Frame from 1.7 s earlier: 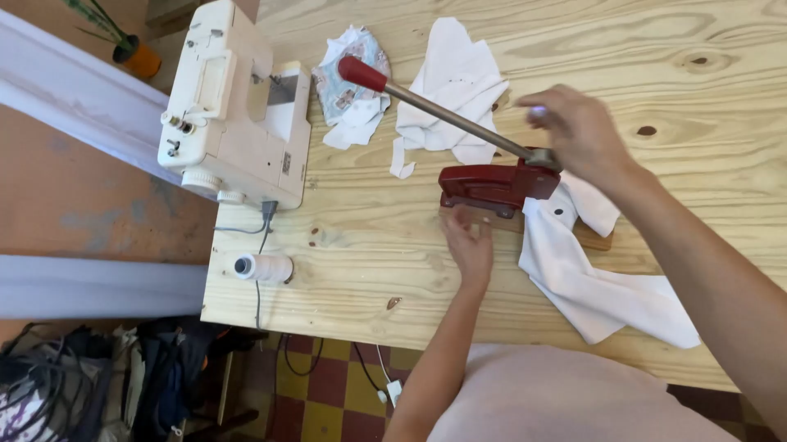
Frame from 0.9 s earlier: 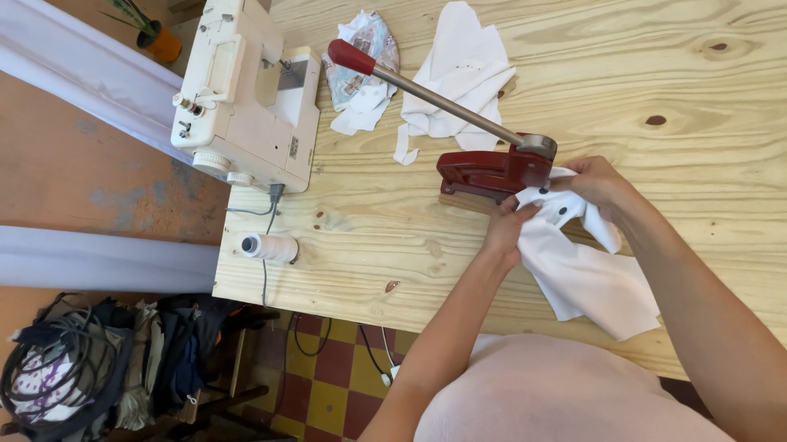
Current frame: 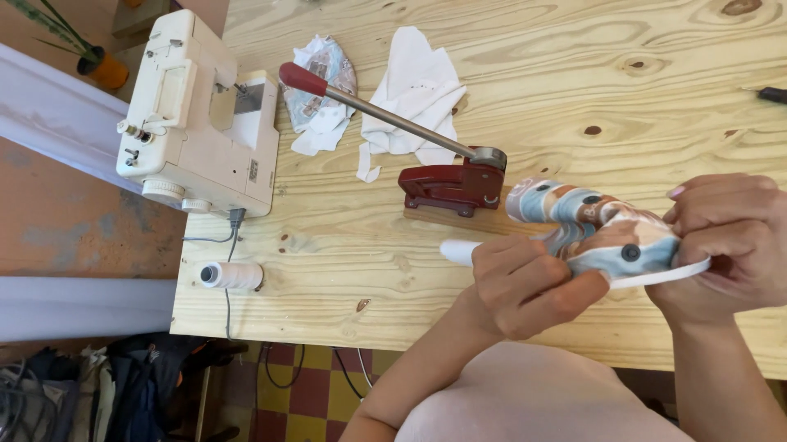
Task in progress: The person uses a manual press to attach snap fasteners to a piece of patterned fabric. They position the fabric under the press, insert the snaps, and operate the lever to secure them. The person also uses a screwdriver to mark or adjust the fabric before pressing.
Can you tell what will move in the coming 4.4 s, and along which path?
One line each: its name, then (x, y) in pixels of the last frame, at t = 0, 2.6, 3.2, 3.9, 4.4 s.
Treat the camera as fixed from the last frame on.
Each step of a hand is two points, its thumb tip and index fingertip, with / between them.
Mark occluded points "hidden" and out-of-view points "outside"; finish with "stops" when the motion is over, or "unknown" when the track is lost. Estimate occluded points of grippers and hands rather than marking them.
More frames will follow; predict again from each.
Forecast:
white fabric piece with patterned side and black snaps: (603, 236) outside (689, 255) stops
left hand: (572, 257)/(596, 280) (624, 285)/(588, 260) (656, 244)/(662, 234) (689, 210)/(687, 208) (687, 201)/(673, 214)
right hand: (638, 223)/(687, 259) outside (718, 230)/(723, 213) (716, 219)/(726, 198) (762, 195)/(777, 200)

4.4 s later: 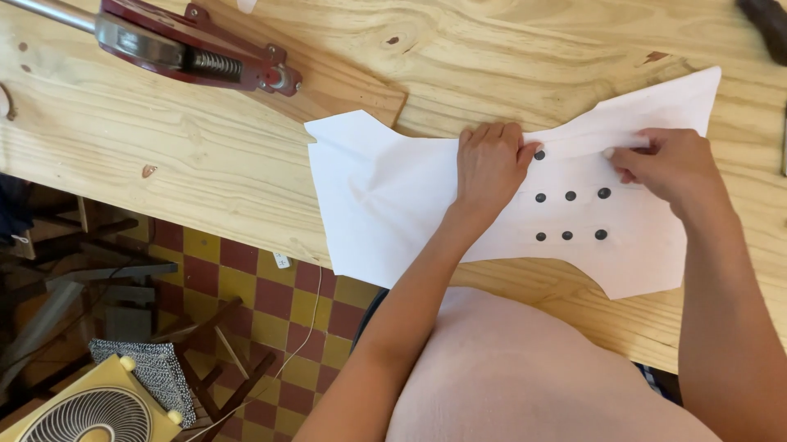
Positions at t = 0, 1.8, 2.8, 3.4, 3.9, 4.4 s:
white fabric piece with patterned side and black snaps: (519, 203) (526, 209) (531, 210) (535, 199) stops
black-handled awl: (769, 25) (769, 74) (610, 193) (586, 188) stops
left hand: (537, 141)/(512, 154) (536, 163)/(556, 144) (552, 154)/(562, 155) (559, 148)/(554, 153) (557, 145)/(560, 150) (557, 145)/(561, 151)
right hand: (618, 159)/(626, 172) (761, 106)/(762, 93) (603, 195)/(620, 179) (599, 200)/(578, 163) stops

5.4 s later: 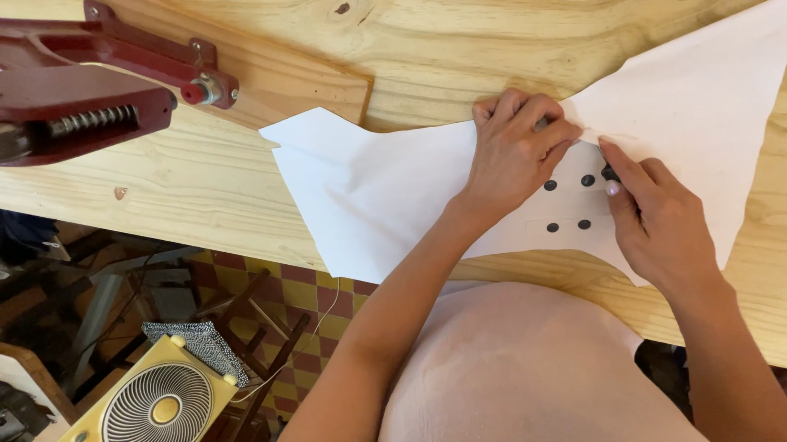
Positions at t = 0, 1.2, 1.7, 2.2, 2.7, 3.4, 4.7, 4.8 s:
white fabric piece with patterned side and black snaps: (536, 199) (526, 193) (521, 187) (520, 189) (525, 191) (497, 186) stops
black-handled awl: (609, 173) (575, 189) (586, 176) (583, 185) (583, 191) (583, 182) (571, 210) (570, 209)
left hand: (568, 121)/(573, 141) (580, 110)/(570, 114) (580, 110)/(570, 122) (581, 118)/(573, 127) (581, 121)/(573, 133) (571, 116)/(564, 132) (581, 110)/(577, 104) (583, 108)/(578, 105)
right hand: (621, 190)/(605, 143) (579, 163)/(580, 122) (576, 173)/(611, 115) (580, 164)/(566, 149) (581, 171)/(571, 156) (574, 163)/(584, 122) (564, 191)/(563, 140) (562, 186)/(569, 134)

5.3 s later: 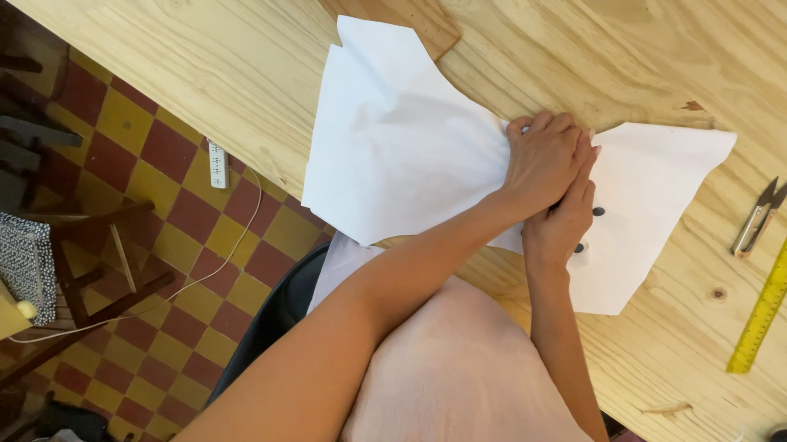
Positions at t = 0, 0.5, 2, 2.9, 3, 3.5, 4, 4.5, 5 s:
white fabric piece with patterned side and black snaps: (502, 178) (501, 174) (495, 174) (512, 209) (510, 209) (515, 209) (512, 211) (508, 204) (509, 205)
black-handled awl: hidden hidden (568, 193) (571, 202) (565, 203) (585, 220) (562, 213) (559, 201) (557, 200)
left hand: (589, 138)/(577, 151) (589, 139)/(576, 151) (578, 134)/(566, 160) (569, 151)/(579, 140) (565, 150)/(580, 141) (577, 155)/(582, 147) (568, 154)/(577, 153) (559, 150)/(575, 147) (562, 150)/(575, 148)
right hand: (553, 178)/(594, 145) (551, 171)/(587, 139) (549, 169)/(578, 129) (574, 187)/(619, 140) (575, 187)/(611, 144) (598, 197)/(605, 155) (575, 188)/(597, 148) (567, 182)/(585, 146) (568, 180)/(585, 145)

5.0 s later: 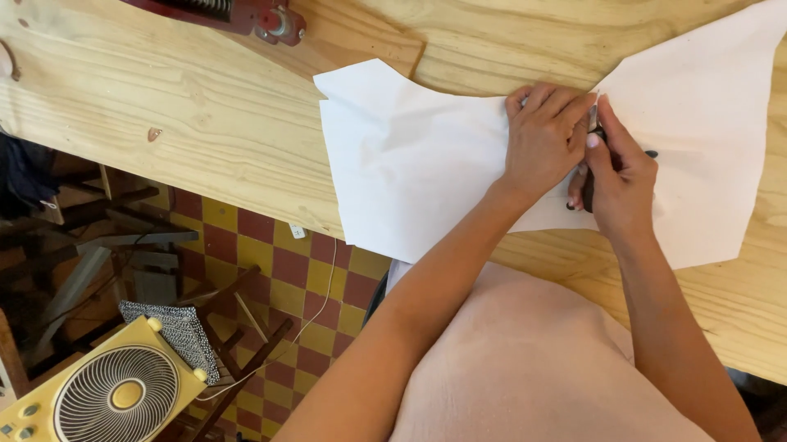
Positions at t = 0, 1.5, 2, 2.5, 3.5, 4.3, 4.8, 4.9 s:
white fabric piece with patterned side and black snaps: (541, 184) (543, 185) (547, 181) (549, 174) (533, 163) (523, 172) (529, 138) (534, 127)
black-handled awl: (593, 162) (605, 161) hidden hidden outside stops
left hand: (580, 107)/(594, 100) (579, 112)/(596, 106) (621, 124)/(614, 91) (530, 105)/(546, 83) (473, 131)/(501, 104) (563, 112)/(542, 96) (571, 99)/(554, 93) (569, 100)/(551, 96)

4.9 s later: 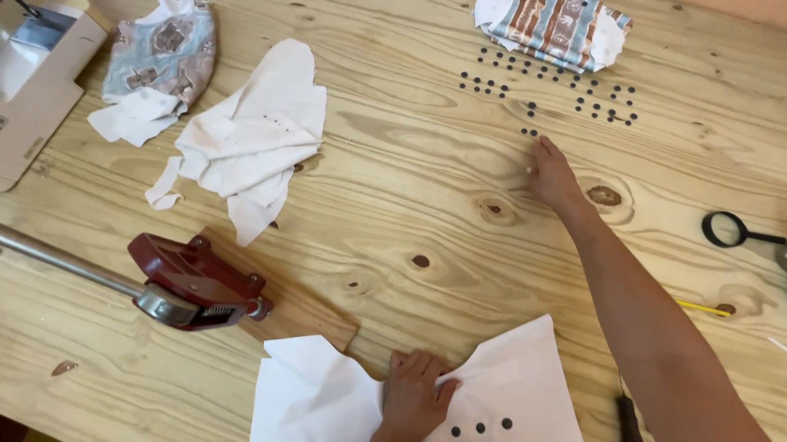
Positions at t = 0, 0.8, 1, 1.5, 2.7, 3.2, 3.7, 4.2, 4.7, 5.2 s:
white fabric piece with patterned side and black snaps: (437, 399) (448, 441) outside (446, 440) outside outside outside outside (454, 435) (458, 441)
small black snap cap: (534, 133) (542, 326) (505, 399) (475, 400) (473, 395) (474, 394) (475, 393) (476, 392) (473, 388) hidden
left hand: (458, 381)/(446, 376) (445, 378)/(453, 365) (446, 381)/(467, 371) (460, 388)/(469, 379) (461, 385)/(472, 387) (469, 392)/(471, 398) (469, 393)/(465, 394) (465, 389)/(465, 394) (456, 385)/(463, 390) (468, 393)/(472, 375)
right hand: (535, 172)/(537, 143) (545, 324)/(543, 313) (510, 397)/(517, 381) (482, 398)/(501, 370) (483, 392)/(478, 390) (487, 397)/(491, 419) (485, 391)/(481, 392) (483, 392)/(484, 392) (479, 390)/(483, 389) (479, 389)/(491, 374)

